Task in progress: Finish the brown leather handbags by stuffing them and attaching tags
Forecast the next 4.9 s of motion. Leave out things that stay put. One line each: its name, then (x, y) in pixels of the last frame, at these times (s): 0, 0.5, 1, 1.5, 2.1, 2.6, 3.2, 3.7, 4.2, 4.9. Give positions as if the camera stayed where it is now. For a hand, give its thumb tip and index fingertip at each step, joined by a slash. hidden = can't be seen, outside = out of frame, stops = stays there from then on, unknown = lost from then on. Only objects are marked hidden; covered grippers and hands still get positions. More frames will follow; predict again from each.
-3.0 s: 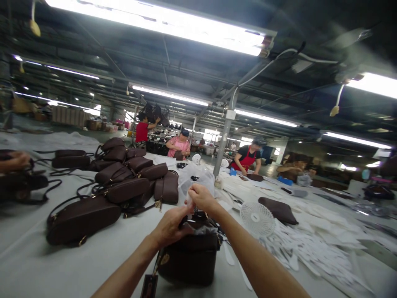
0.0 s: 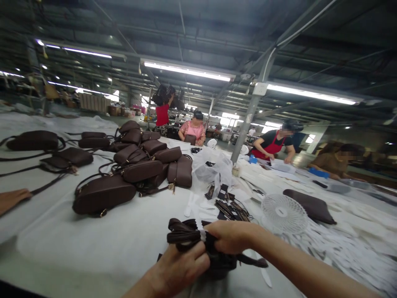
brown leather handbag: (211, 261) (205, 243) (211, 247) (215, 249) (207, 233) (203, 245) (208, 259) (204, 253) (201, 253) (201, 259)
left hand: (203, 257)/(201, 265) (209, 260)/(203, 269) (198, 245)/(200, 239) (217, 224)/(216, 222) (198, 202)/(202, 206) (197, 198)/(199, 202) (215, 232)/(214, 233) (216, 249)/(227, 243) (220, 244)/(220, 252) (210, 225)/(207, 224)

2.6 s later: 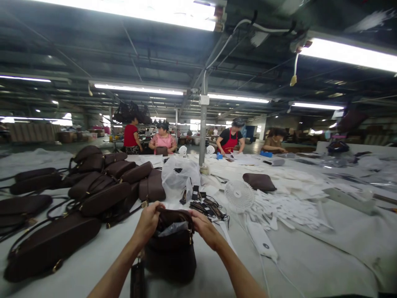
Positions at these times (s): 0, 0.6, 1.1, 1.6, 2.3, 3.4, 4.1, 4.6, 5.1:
brown leather handbag: (172, 251) (174, 261) (172, 258) (170, 259) (170, 265) (186, 263) (189, 260) (186, 261) (182, 263)
left hand: (161, 209)/(165, 213) (177, 234)/(176, 235) (183, 250)/(191, 239) (186, 244)/(188, 251) (174, 230)/(173, 230) (171, 237)/(161, 247) (173, 234)/(176, 220) (171, 225)/(171, 228) (166, 223)/(167, 222)
right hand: (189, 216)/(182, 213) (188, 242)/(190, 231) (192, 239)/(187, 228) (190, 259)/(191, 238) (183, 253)/(187, 250) (206, 254)/(205, 247) (211, 231)/(207, 225) (202, 225)/(197, 218) (192, 220)/(183, 213)

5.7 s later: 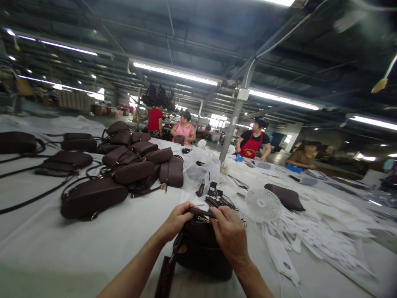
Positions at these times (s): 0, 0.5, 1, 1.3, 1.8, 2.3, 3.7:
brown leather handbag: (202, 247) (207, 259) (212, 264) (213, 260) (213, 266) (215, 269) (210, 247)
left hand: (195, 216)/(199, 213) (208, 235)/(210, 228) (200, 255)/(213, 228) (204, 260)/(214, 233) (207, 246)/(210, 239) (212, 250)/(216, 249) (208, 239)/(214, 230)
right hand: (214, 217)/(209, 212) (219, 233)/(210, 231) (221, 235)/(218, 236) (222, 230)/(217, 233) (227, 233)/(223, 237) (229, 238)/(229, 242) (215, 221)/(218, 225)

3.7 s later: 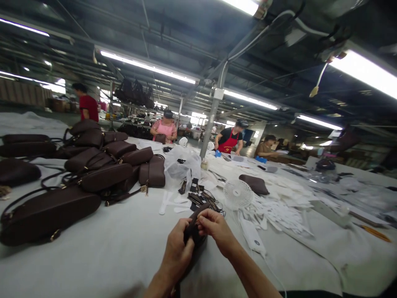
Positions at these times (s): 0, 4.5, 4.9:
brown leather handbag: hidden (123, 249) (157, 241)
left hand: (191, 236)/(196, 227) (92, 265)/(86, 270) (127, 234)/(123, 235)

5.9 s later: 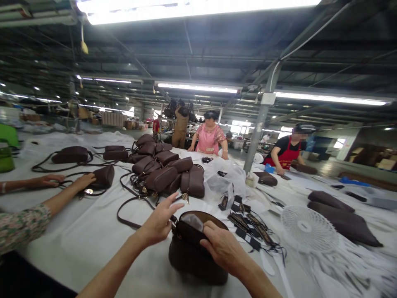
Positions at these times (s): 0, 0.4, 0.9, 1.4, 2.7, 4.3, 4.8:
brown leather handbag: (197, 251) (203, 255) (207, 263) hidden (205, 258) (182, 226) (182, 226)
left hand: (168, 225)/(185, 209) (187, 238)/(191, 243) (197, 247)/(203, 245) unknown
right hand: (204, 238)/(205, 240) (216, 259)/(210, 224) (230, 269)/(229, 261) (249, 239)/(245, 242) (271, 226)/(275, 232) outside/(153, 265) unknown

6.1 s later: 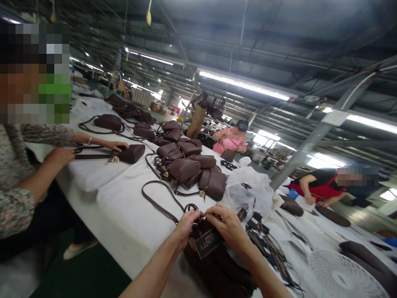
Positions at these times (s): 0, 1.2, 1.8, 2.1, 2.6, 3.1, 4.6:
brown leather handbag: (217, 265) (221, 272) (223, 272) (224, 274) (223, 269) (222, 266) (228, 269)
black hang tag with gold lettering: (207, 243) (215, 255) (218, 259) (214, 256) (217, 260) (215, 259) (221, 263)
left hand: (201, 211)/(203, 216) (205, 215)/(203, 220) (207, 230)/(209, 227) (204, 227)/(203, 231) (192, 215)/(194, 222) (200, 218)/(197, 219) (200, 228)/(203, 227)
right hand: (207, 213)/(204, 219) (213, 221)/(208, 220) (211, 219)/(206, 214) (211, 222)/(204, 214) (199, 218)/(195, 220) (203, 218)/(199, 221) (218, 260)/(213, 247)

